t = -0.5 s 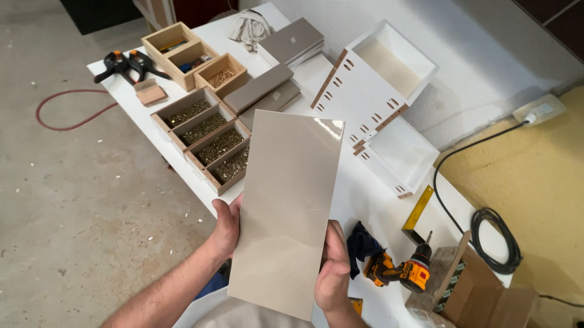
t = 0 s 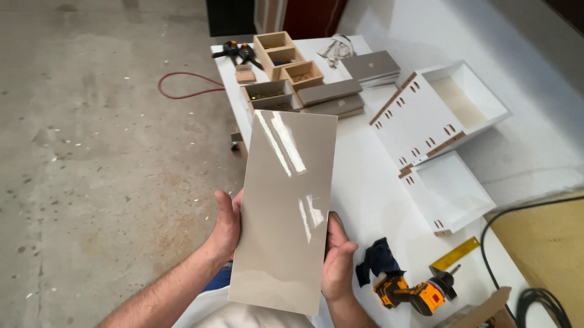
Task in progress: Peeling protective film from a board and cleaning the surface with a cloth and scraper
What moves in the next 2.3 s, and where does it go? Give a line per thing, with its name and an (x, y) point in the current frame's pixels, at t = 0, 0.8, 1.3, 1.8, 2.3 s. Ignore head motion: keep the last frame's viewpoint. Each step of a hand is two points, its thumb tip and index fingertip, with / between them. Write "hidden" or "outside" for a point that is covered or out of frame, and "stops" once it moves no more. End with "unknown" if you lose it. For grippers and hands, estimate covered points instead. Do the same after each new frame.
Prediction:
glossy beige board: (285, 211) outside outside outside hidden
left hand: (219, 193)/(276, 186) outside/(2, 305) outside unknown
right hand: (355, 244)/(306, 209) (91, 290)/(65, 290) outside outside unknown

